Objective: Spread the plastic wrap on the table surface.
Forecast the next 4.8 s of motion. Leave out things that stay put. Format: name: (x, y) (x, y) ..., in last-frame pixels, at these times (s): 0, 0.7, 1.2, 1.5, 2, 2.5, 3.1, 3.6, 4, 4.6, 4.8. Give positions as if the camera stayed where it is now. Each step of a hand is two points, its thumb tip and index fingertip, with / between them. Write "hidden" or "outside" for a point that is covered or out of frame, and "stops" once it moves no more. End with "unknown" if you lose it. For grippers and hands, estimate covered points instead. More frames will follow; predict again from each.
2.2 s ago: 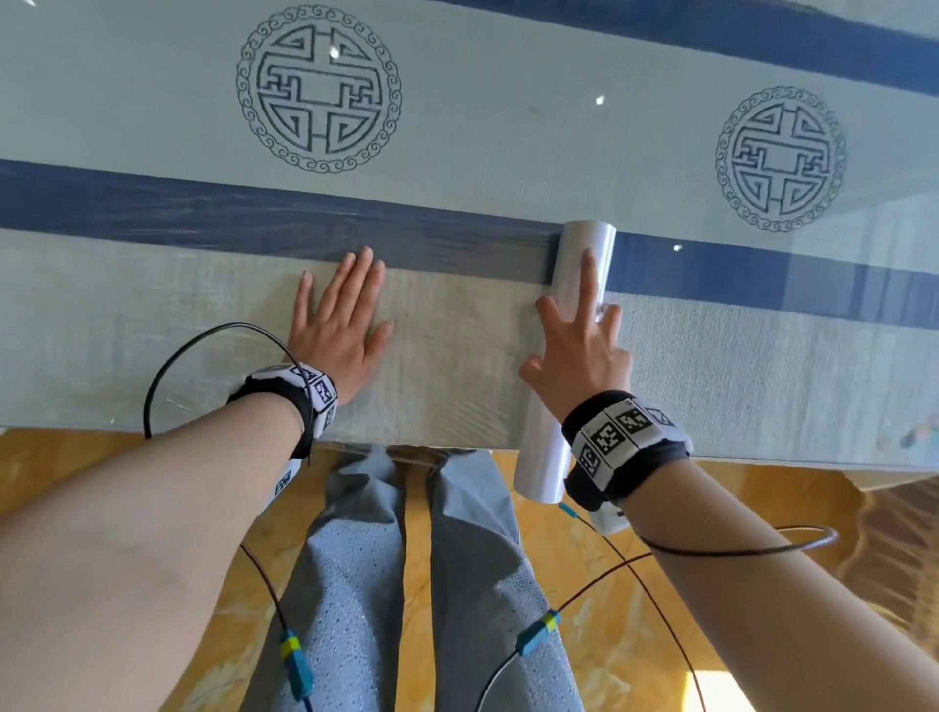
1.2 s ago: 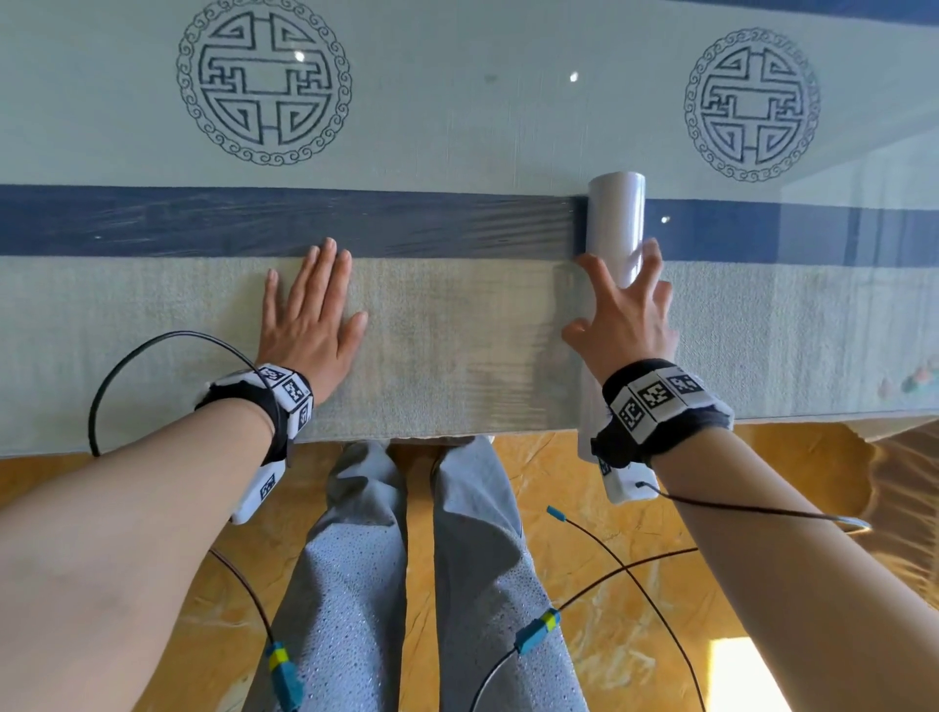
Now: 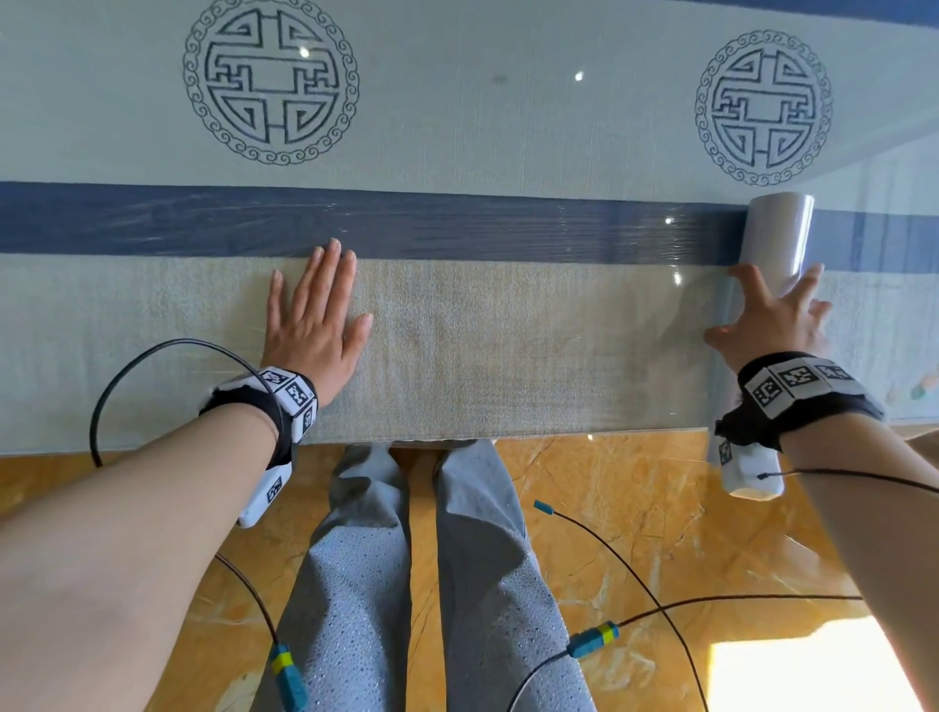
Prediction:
roll of clear plastic wrap: (760, 330) outside outside outside outside (747, 280) (746, 301) (783, 310) (796, 298) (851, 299) (893, 266)
left hand: (362, 315)/(342, 257) (581, 278)/(551, 222) (573, 320)/(544, 273) (552, 373)/(507, 340) (666, 328)/(641, 275) (639, 289)/(628, 232) (620, 296)/(601, 241) (615, 295)/(596, 241) (604, 286)/(584, 233) (603, 272)/(583, 217) (610, 257)/(589, 200)
right hand: (716, 339)/(729, 288) (648, 255)/(667, 187) (601, 325)/(616, 269) (578, 397)/(571, 340) (697, 324)/(726, 276) (668, 266)/(672, 208) (695, 306)/(694, 258) (721, 324)/(735, 266) (734, 329)/(747, 252) (791, 331)/(811, 258) (823, 306)/(851, 224)

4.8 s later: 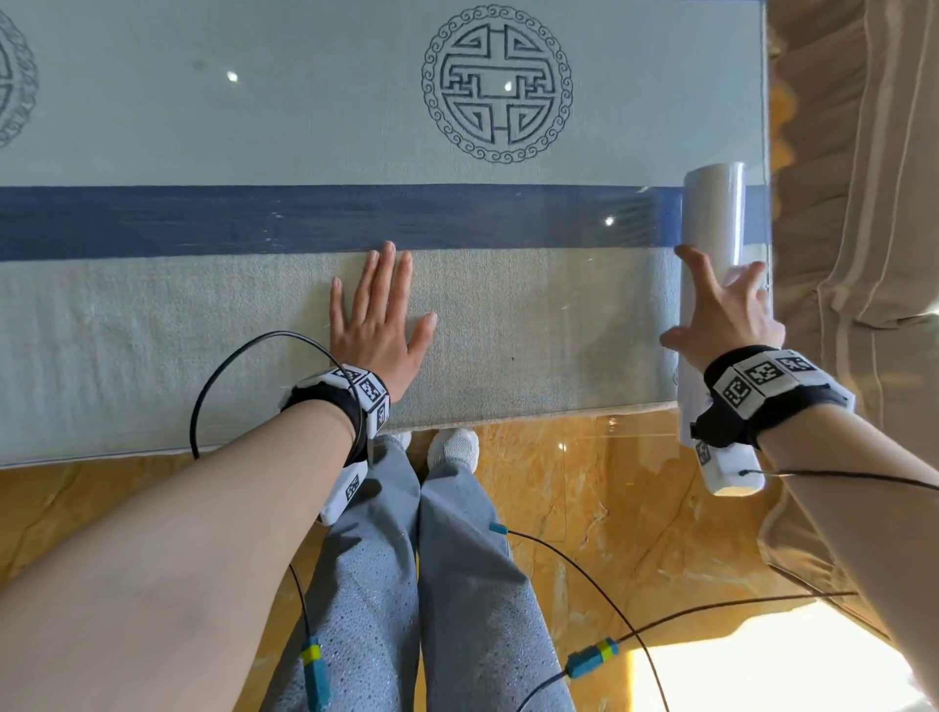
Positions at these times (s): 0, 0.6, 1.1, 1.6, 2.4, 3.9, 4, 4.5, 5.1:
roll of clear plastic wrap: (710, 305) (854, 244) outside outside outside (881, 229) (883, 223) (842, 284) (839, 325)
left hand: (426, 313)/(397, 254) (501, 296)/(464, 237) (681, 251)/(658, 188) (683, 256)/(652, 201) (759, 305)/(737, 255) (727, 257)/(707, 209) (781, 229)/(765, 179) (777, 254)/(763, 207) (771, 284)/(747, 237)
right hand: (665, 342)/(679, 259) (802, 286)/(810, 193) (875, 221)/(904, 143) (707, 235)/(724, 171) (804, 281)/(781, 224) (787, 262)/(811, 161) (783, 250)/(832, 146) (772, 216)/(777, 235) (761, 234)/(785, 247)

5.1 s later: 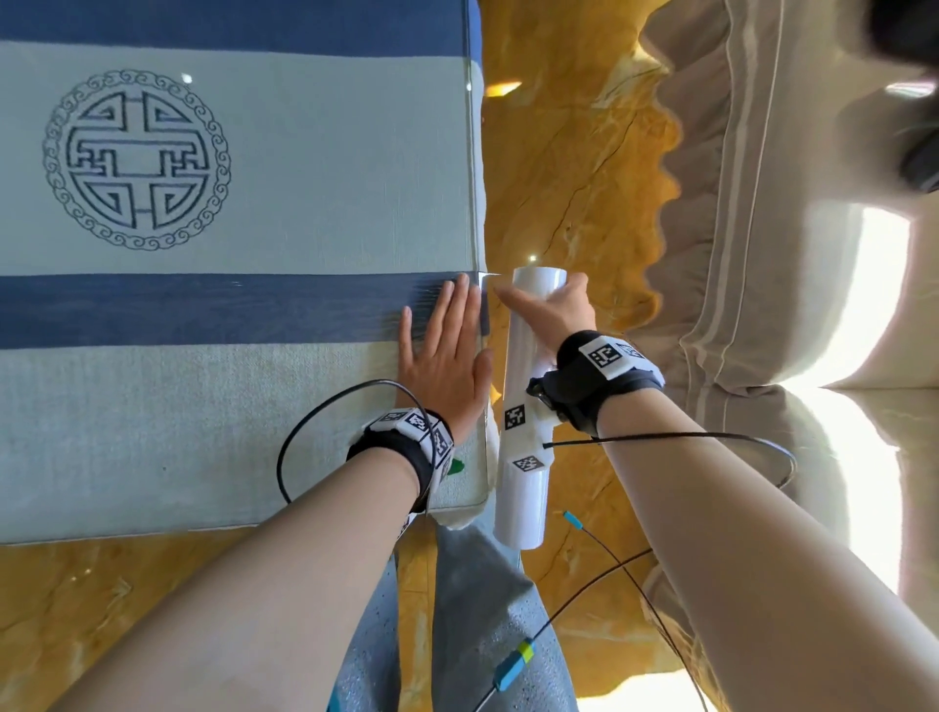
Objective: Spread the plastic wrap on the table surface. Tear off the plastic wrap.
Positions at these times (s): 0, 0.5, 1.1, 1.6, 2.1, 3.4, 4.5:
roll of clear plastic wrap: (528, 405) (531, 435) (519, 437) (558, 415) (684, 307) hidden hidden
left hand: (483, 345)/(465, 287) (486, 351)/(485, 318) (491, 377)/(474, 319) (497, 345)/(477, 285) (494, 190)/(430, 74) unknown
right hand: (495, 280)/(549, 288) (498, 307)/(552, 313) (491, 349)/(547, 340) (523, 323)/(573, 317) (660, 173)/(725, 154) unknown

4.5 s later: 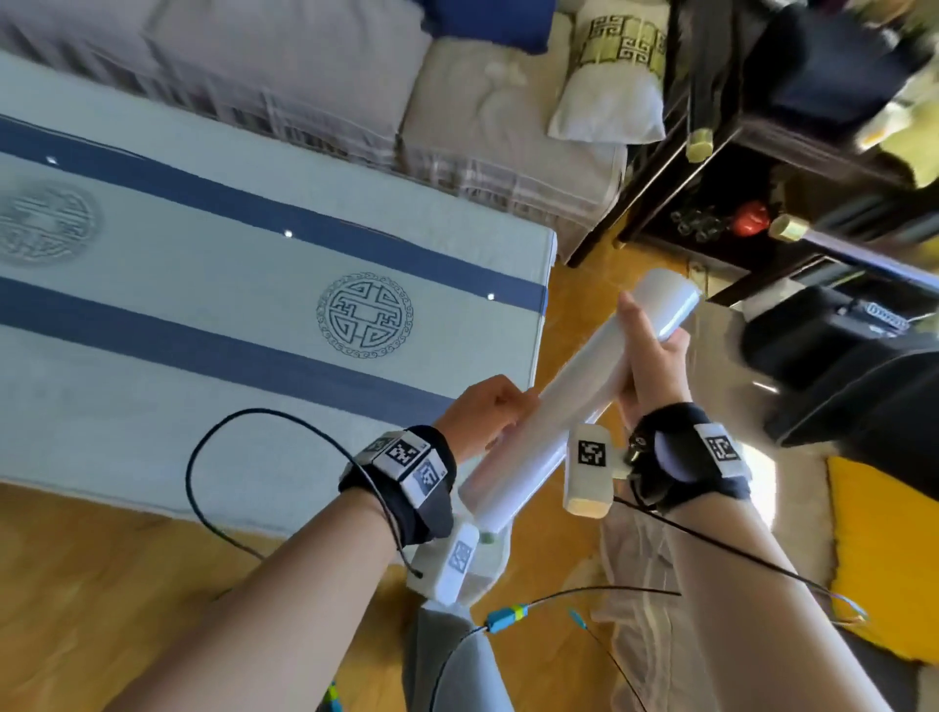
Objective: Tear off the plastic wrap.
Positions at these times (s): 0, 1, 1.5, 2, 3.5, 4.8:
roll of clear plastic wrap: (575, 399) (411, 420) (434, 455) (372, 463) (316, 363) (360, 442)
left hand: (536, 395)/(521, 412) (356, 357)/(353, 363) (376, 413)/(383, 410) (389, 385)/(376, 385) (325, 295)/(327, 299) (322, 449)/(316, 448)
right hand: (620, 295)/(644, 320) (451, 361)/(450, 387) (471, 384)/(456, 412) (395, 378)/(412, 396) (314, 325)/(339, 320) (361, 416)/(373, 428)

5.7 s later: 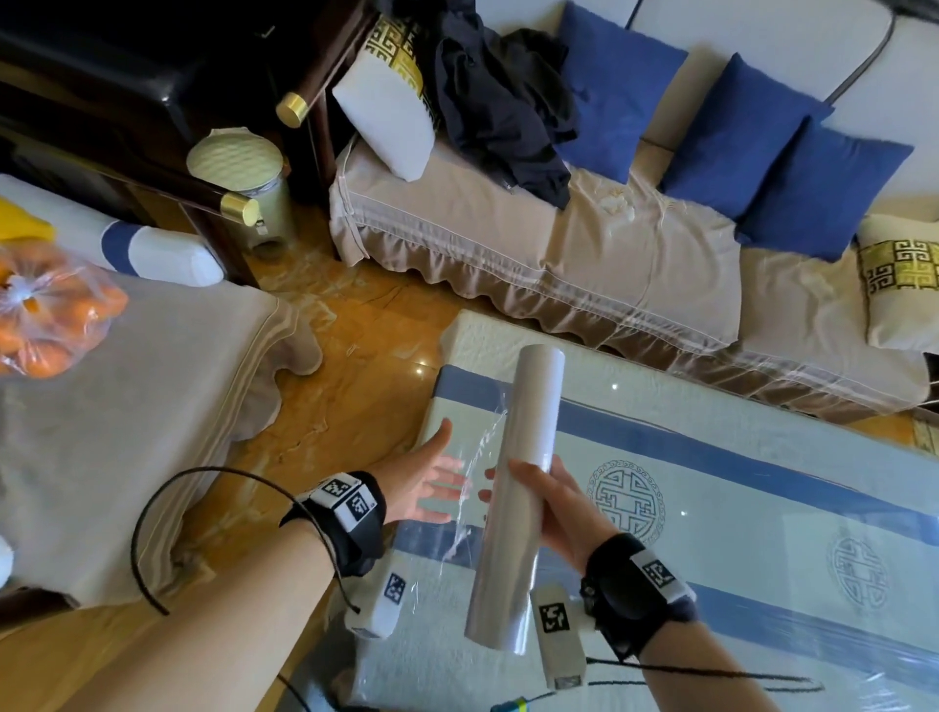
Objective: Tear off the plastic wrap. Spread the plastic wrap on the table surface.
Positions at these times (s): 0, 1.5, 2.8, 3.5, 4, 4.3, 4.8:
roll of clear plastic wrap: (518, 496) (680, 418) (893, 617) (862, 521) (904, 473) (891, 438) (911, 428)
left hand: (452, 421)/(469, 470) (540, 312)/(522, 338) (697, 359)/(658, 319) (657, 330)/(635, 285) (678, 435)/(665, 370) (628, 434)/(624, 374) (616, 420)/(607, 354)
right hand: (503, 466)/(510, 456) (558, 385)/(616, 369) (623, 462)/(693, 377) (675, 440)/(688, 405) (720, 395)/(704, 368) (697, 382)/(707, 325) (716, 399)/(712, 367)

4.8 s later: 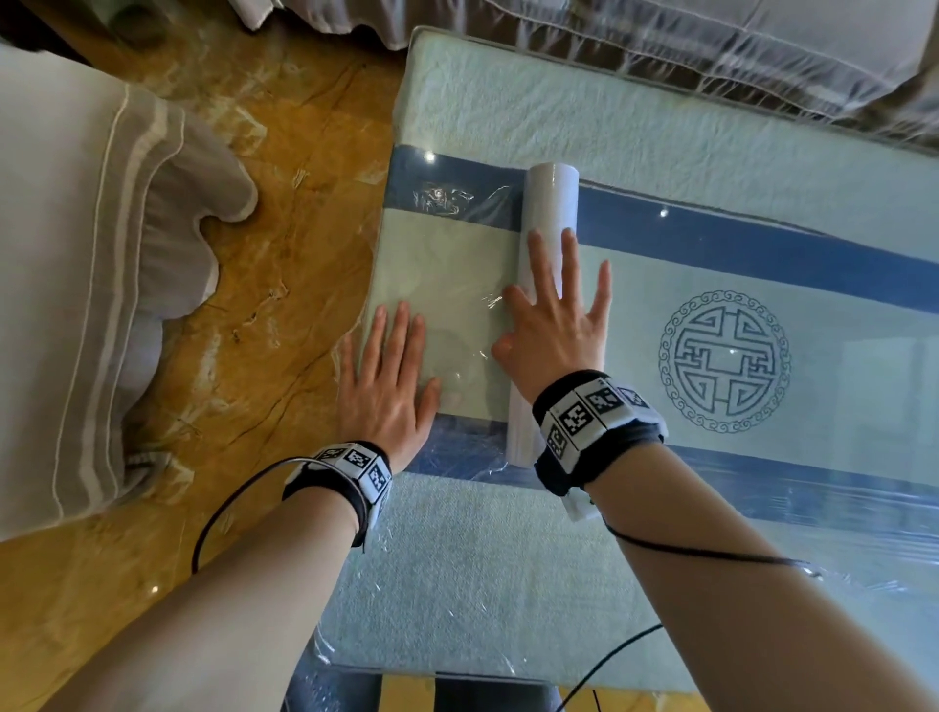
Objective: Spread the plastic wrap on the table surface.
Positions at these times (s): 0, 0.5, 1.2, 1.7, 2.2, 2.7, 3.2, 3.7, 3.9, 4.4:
roll of clear plastic wrap: (540, 316) (563, 343) (621, 389) (651, 422) (652, 426) (657, 398) (709, 348) (919, 355) stops
left hand: (436, 376)/(415, 318) (441, 321)/(419, 268) (432, 341)/(406, 287) (430, 351)/(407, 294) (397, 340)/(372, 283) (374, 313)/(347, 259) (382, 280)/(353, 225) (467, 298)/(448, 234) (484, 380)/(464, 320) (495, 433)/(474, 375)
right hand: (515, 338)/(511, 310) (512, 341)/(514, 281) (562, 358)/(573, 308) (595, 398)/(615, 337) (644, 392)/(673, 351) (654, 397)/(690, 360) (659, 334)/(677, 292) (677, 360)/(718, 297) (572, 424)/(593, 369) (521, 476)/(542, 419)

